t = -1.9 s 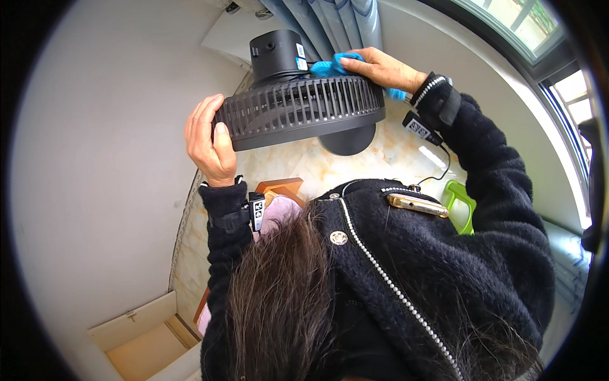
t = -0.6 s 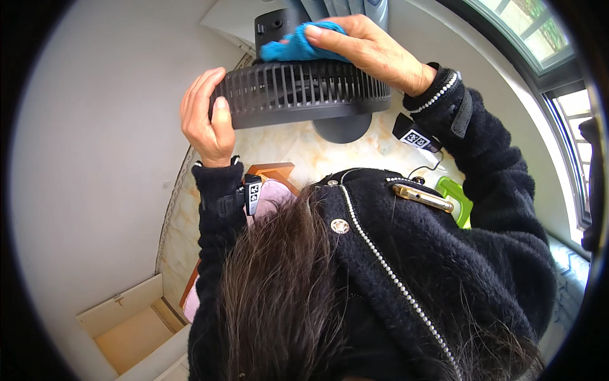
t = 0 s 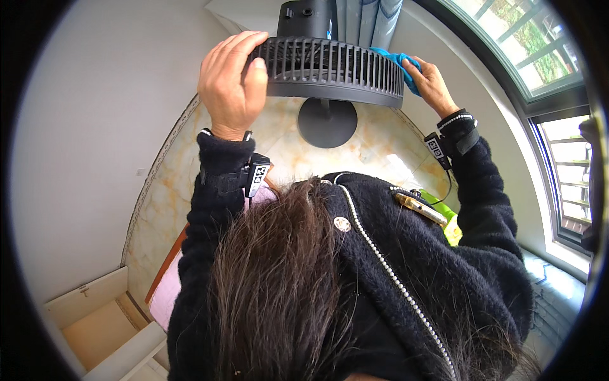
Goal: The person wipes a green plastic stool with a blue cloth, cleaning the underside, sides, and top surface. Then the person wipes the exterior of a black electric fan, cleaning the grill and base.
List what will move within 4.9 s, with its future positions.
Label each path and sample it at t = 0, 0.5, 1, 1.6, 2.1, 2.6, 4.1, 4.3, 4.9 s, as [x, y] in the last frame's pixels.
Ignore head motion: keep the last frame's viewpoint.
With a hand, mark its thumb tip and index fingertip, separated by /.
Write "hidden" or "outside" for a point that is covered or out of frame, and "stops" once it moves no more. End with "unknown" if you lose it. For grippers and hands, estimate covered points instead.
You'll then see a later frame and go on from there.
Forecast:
blue cloth: [403, 67] [280, 22] [411, 61] [232, 29] [252, 22] [240, 48] [241, 68] [256, 89] [224, 92]
black electric fan: [322, 69] [285, 67] [267, 60] [256, 73] [253, 73] [250, 76] [246, 77] [249, 76] [284, 71]
left hand: [255, 60]/[262, 38] [265, 57]/[263, 26] [222, 49]/[226, 20] [233, 50]/[218, 20] [255, 42]/[246, 16] [225, 66]/[229, 58] [234, 71]/[244, 70] [235, 83]/[246, 79] [222, 89]/[228, 82]
right hand: [398, 57]/[398, 67] [292, 23]/[291, 22] [395, 34]/[407, 46] [223, 17]/[234, 8] [287, 36]/outside [322, 26]/[317, 8] [323, 16]/[320, 20] [314, 29]/[318, 12] [325, 80]/[311, 13]

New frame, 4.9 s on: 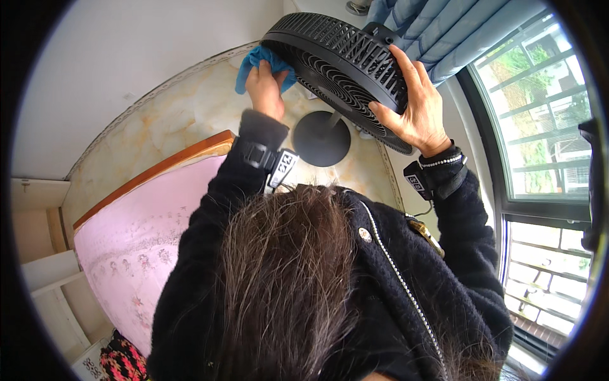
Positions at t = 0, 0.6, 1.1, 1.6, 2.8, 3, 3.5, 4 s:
blue cloth: [264, 63] [261, 30] [291, 55] [325, 87] [297, 55] [292, 56] [283, 60] [274, 46]
black electric fan: [343, 76] [352, 73] [354, 74] [361, 87] [357, 76] [355, 75] [333, 68] [335, 62]
left hand: [264, 60]/[272, 56] [269, 34]/[264, 28] [318, 69]/[316, 61] [306, 66]/[309, 54] [341, 74]/[326, 61] [338, 72]/[327, 60] [294, 67]/[280, 56] [274, 43]/[266, 36]
right hand: [374, 104]/[396, 46] [357, 88]/[380, 35] [361, 72]/[382, 32] [371, 66]/[370, 30] [360, 107]/[380, 38] [370, 105]/[381, 38] [372, 99]/[385, 36] [372, 102]/[380, 38]

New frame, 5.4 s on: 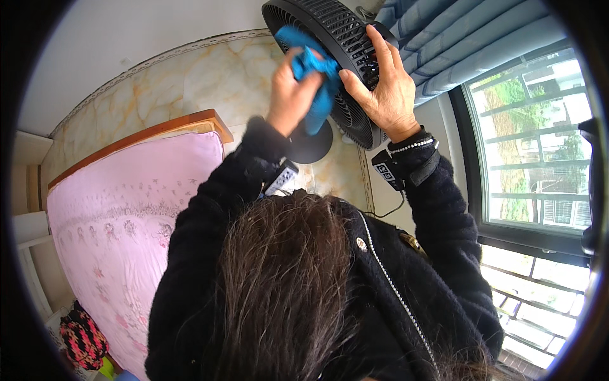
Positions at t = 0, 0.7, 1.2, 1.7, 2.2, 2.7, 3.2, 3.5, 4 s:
blue cloth: [316, 74] [312, 116] [289, 31] [282, 12] [280, 48] [312, 126] [264, 22] [305, 65] outside
black electric fan: [341, 59] [335, 72] [328, 45] [315, 37] [307, 38] [314, 48] [325, 50] [320, 39] [322, 44]
left hand: [321, 72]/[319, 61] [309, 105]/[307, 99] [330, 64]/[321, 50] [283, 22]/[276, 7] [288, 49]/[279, 42] [304, 108]/[306, 105] [277, 24]/[278, 19] [347, 91]/[345, 76] outside
right hand: [339, 75]/[370, 29] [344, 79]/[370, 32] [347, 83]/[375, 27] [350, 84]/[377, 28] [350, 83]/[376, 28] [344, 78]/[375, 24] [343, 80]/[375, 27] [335, 80]/[373, 25] [351, 87]/[379, 32]

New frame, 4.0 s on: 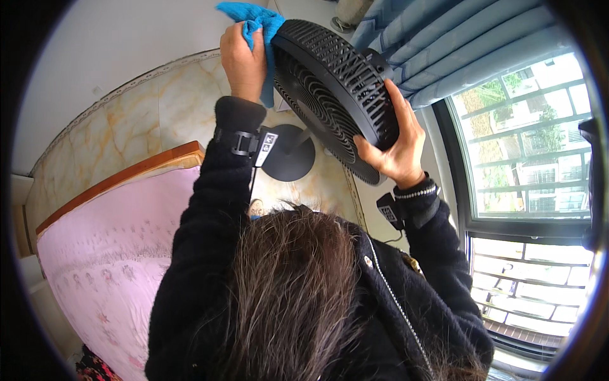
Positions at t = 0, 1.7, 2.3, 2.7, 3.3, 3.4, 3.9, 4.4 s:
blue cloth: [260, 30] [252, 39] [371, 81] [408, 134] [362, 89] [369, 92] [404, 159] [392, 138]
black electric fan: [335, 95] [334, 89] [349, 106] [349, 106] [345, 106] [348, 108] [359, 116] [340, 116]
left hand: [264, 31]/[253, 25] [314, 36]/[310, 23] [361, 58]/[368, 21] [407, 139]/[424, 64] [338, 35]/[349, 29] [345, 41]/[352, 37] [346, 41]/[351, 48] [384, 113]/[380, 90]
right hand: [361, 136]/[389, 78] [360, 138]/[388, 83] [364, 159]/[430, 80] [429, 129]/[449, 89] [306, 93]/[348, 52] [323, 97]/[350, 62] [402, 166]/[397, 154] [343, 164]/[370, 122]

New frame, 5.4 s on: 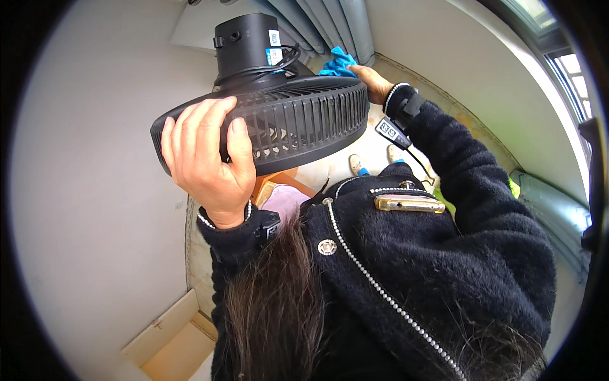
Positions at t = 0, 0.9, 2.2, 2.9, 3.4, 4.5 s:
blue cloth: [340, 64] [236, 54] [219, 32] [246, 28] [210, 57] [267, 52]
left hand: [238, 119]/[231, 104] [244, 130]/[233, 112] [236, 146]/[228, 124] [230, 145]/[224, 127] [235, 143]/[225, 123] [220, 143]/[220, 125]
right hand: [342, 65]/[336, 75] [246, 79]/[229, 75] [226, 34]/[235, 37] [241, 29]/[240, 37] [212, 48]/[218, 46] [303, 81]/[268, 75]

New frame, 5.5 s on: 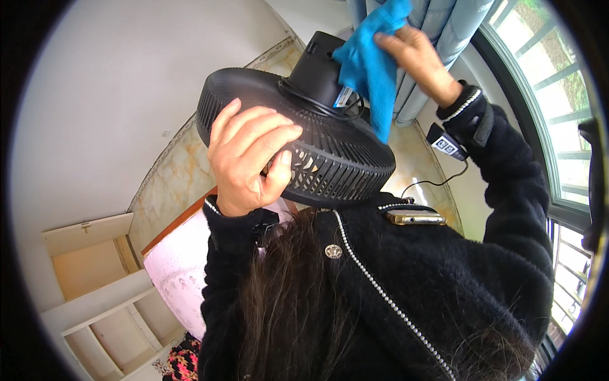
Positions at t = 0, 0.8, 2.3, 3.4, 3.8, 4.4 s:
blue cloth: [371, 65] [310, 27] [212, 80] [335, 117] [283, 149] [340, 117]
black electric fan: [300, 131] [298, 123] [281, 148] [306, 141] [288, 148] [292, 150]
left hand: [285, 151]/[292, 129] [283, 159]/[291, 137] [279, 162]/[282, 138] [263, 146]/[274, 133] [250, 154]/[257, 137] [239, 163]/[251, 146]
right hand: [378, 35]/[375, 42] [323, 24]/[320, 29] [218, 89]/[218, 92] [346, 148]/[343, 133] [314, 168]/[284, 147] [341, 124]/[347, 124]

